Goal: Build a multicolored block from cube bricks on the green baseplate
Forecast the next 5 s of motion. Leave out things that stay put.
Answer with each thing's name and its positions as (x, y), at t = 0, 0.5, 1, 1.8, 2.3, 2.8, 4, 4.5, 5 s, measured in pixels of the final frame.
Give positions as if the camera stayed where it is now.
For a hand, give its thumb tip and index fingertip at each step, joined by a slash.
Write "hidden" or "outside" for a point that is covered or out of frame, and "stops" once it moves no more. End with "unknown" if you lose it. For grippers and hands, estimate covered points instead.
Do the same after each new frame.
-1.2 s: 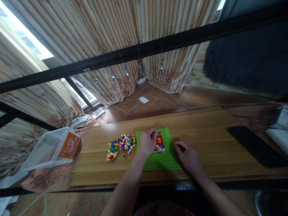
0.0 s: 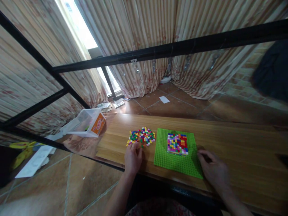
green cube brick: hidden hidden hidden hidden hidden hidden hidden (147, 138) (156, 142)
left hand: (139, 149)/(141, 145) (143, 145)/(145, 146) (179, 137)/(182, 139) (177, 136)/(181, 135) unknown
right hand: (199, 154)/(198, 154) (199, 153)/(197, 153) (199, 152)/(196, 152) (199, 152)/(196, 152) (199, 152)/(196, 152) (198, 152)/(196, 152) (195, 153)/(194, 152) (194, 153)/(194, 152) (190, 152)/(186, 150)

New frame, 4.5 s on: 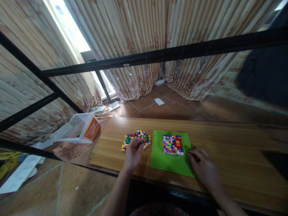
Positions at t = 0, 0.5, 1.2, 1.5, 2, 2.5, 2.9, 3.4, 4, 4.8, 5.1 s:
green cube brick: (143, 142) (151, 145) (139, 159) (136, 155) (159, 138) hidden hidden hidden hidden hidden hidden
red cube brick: hidden (154, 146) (142, 159) (143, 149) hidden hidden hidden hidden hidden hidden hidden
left hand: (144, 144)/(143, 142) (154, 148)/(151, 146) (139, 159)/(138, 158) (135, 156)/(135, 154) (159, 139)/(161, 138) (172, 135)/(176, 137) (171, 136)/(177, 136) (170, 137)/(177, 134) (171, 135)/(176, 134) (169, 134)/(173, 133) (172, 141)/(173, 140)
right hand: (189, 155)/(188, 154) (184, 155)/(181, 152) (143, 157)/(143, 159) (146, 150)/(143, 151) (181, 156)/(177, 155) (197, 157)/(194, 156) stops

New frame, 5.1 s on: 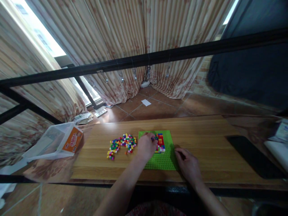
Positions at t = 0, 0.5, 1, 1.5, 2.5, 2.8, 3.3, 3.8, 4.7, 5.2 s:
blue cube brick: hidden hidden hidden hidden hidden hidden hidden hidden (135, 145) (149, 137)
left hand: (155, 140)/(156, 140) (151, 137)/(152, 136) (152, 136)/(154, 135) (153, 136)/(156, 136) (153, 138)/(156, 137) (151, 135)/(156, 132) (122, 156)/(125, 154) (126, 153)/(130, 148) (135, 146)/(136, 144) (149, 138)/(152, 137)
right hand: (177, 152)/(174, 151) (176, 152)/(174, 152) (176, 152)/(174, 152) (176, 152)/(174, 152) (176, 152)/(173, 151) (176, 152)/(174, 151) (175, 154)/(175, 152) (171, 150)/(171, 148) stops

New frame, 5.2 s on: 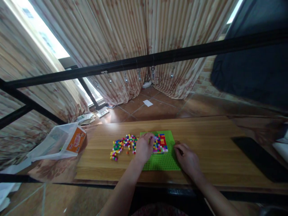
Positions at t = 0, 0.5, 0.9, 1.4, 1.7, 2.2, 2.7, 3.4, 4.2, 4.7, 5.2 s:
left hand: (153, 139)/(156, 138) (156, 137)/(158, 138) (156, 138)/(156, 135) (157, 134)/(160, 135) (157, 134)/(160, 136) (143, 138)/(146, 136) (126, 156)/(128, 155) (157, 140)/(158, 141) (158, 140)/(159, 140) (158, 141)/(160, 141) (146, 150)/(148, 146)

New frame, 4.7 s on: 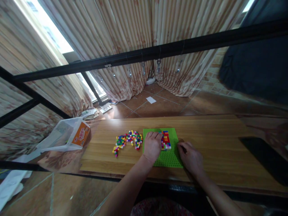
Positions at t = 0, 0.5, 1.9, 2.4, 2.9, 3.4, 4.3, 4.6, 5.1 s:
left hand: (161, 138)/(163, 138) (148, 146)/(151, 142) (126, 146)/(130, 144) (152, 139)/(155, 139) (158, 135)/(160, 136) (161, 135)/(161, 131) (134, 146)/(134, 144) (135, 152)/(134, 148) (144, 139)/(144, 132)

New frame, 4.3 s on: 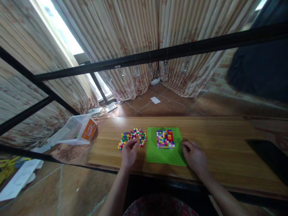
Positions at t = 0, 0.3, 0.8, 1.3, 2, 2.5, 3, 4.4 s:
pile of loose multicolored cube bricks: (133, 136) (133, 136) (128, 138) stops
left hand: (139, 143)/(139, 141) (139, 149)/(139, 145) (148, 137)/(148, 130) (141, 137)/(142, 137) (120, 137)/(122, 133) (120, 135)/(122, 134) (158, 132)/(160, 132) (162, 133)/(164, 132)

